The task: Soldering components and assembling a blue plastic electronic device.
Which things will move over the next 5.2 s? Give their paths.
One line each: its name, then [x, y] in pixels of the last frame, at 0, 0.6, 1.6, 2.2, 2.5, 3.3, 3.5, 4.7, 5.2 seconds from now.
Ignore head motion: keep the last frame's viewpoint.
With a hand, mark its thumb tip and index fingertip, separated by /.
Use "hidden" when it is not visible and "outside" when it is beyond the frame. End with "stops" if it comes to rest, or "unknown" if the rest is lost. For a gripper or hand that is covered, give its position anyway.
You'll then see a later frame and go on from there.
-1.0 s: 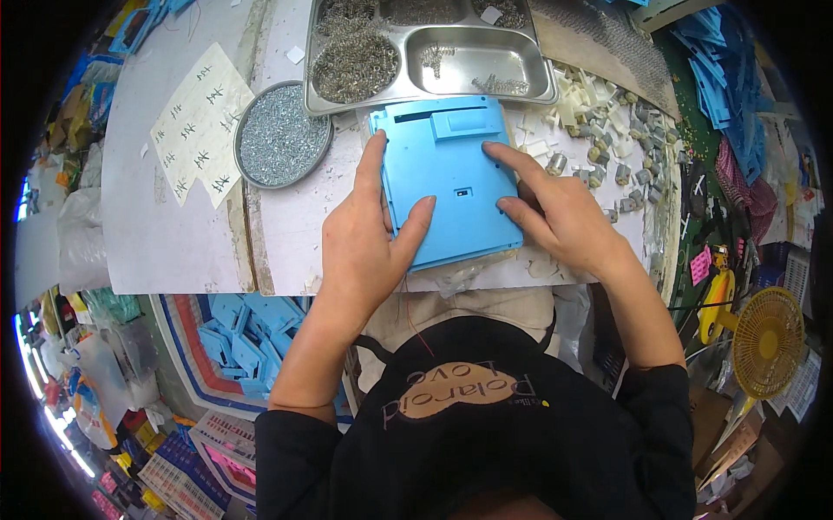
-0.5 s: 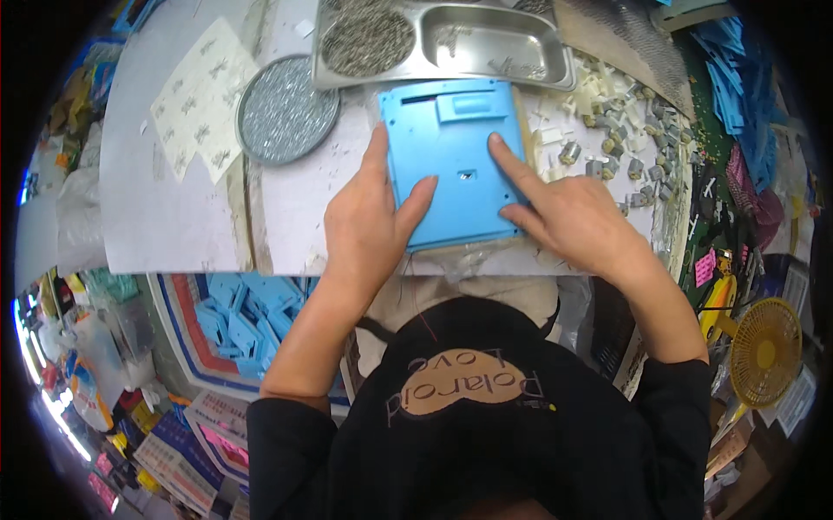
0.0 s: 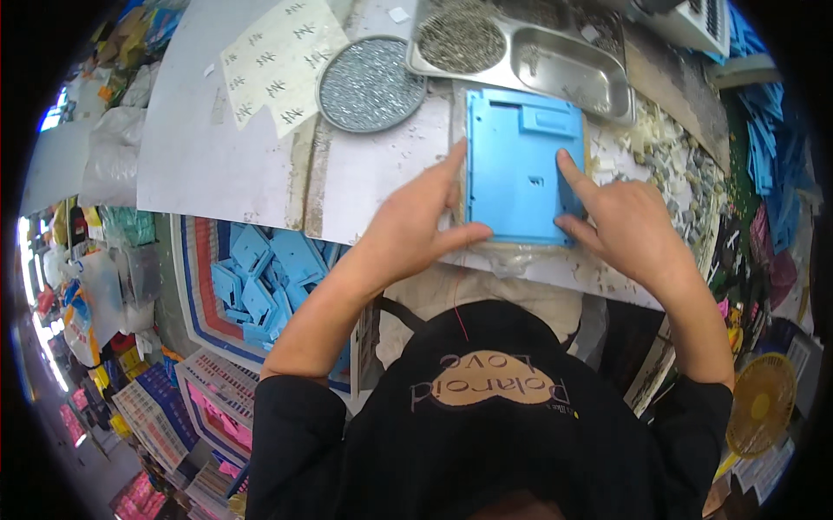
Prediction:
left hand: [482, 239]/[458, 147] [381, 111]/[370, 86] [483, 116]/[461, 118] [490, 118]/[465, 117] [487, 118]/[466, 122] [485, 110]/[470, 107] [486, 113]/[464, 118] [375, 90]/[355, 106] [360, 132]/[343, 145]
right hand: [566, 220]/[560, 148] [580, 210]/[580, 164] [572, 91]/[574, 85] [580, 104]/[580, 97] [463, 63]/[461, 51] [417, 37]/[412, 26] [575, 132]/[585, 124] [555, 216]/[571, 210] [569, 216]/[592, 197]

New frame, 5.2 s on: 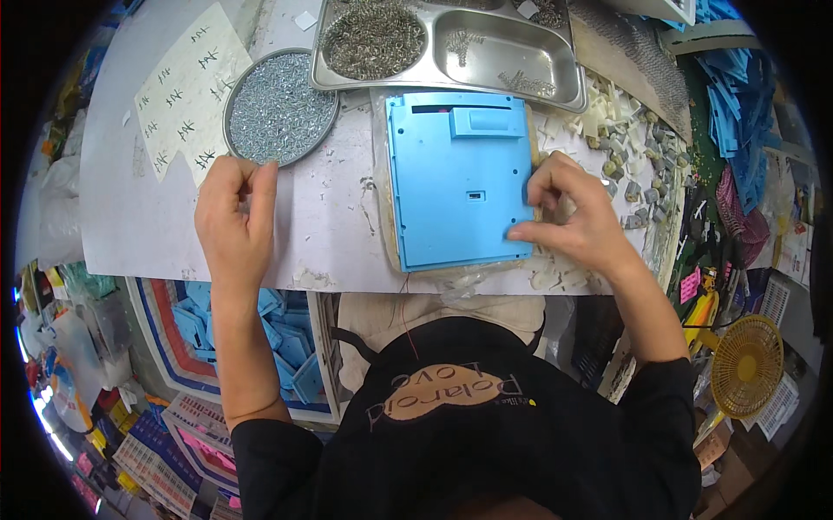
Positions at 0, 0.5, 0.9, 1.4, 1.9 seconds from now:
dark grey electric screwdriver: hidden [688, 60] [723, 239] [693, 168] [704, 309]
small silver screw: hidden hidden [483, 215] [448, 197] [546, 266]
left hand: [271, 168]/[256, 186] [477, 230]/[476, 223] [474, 226]/[474, 220] [290, 116]/[280, 104] [436, 210]/[413, 206]

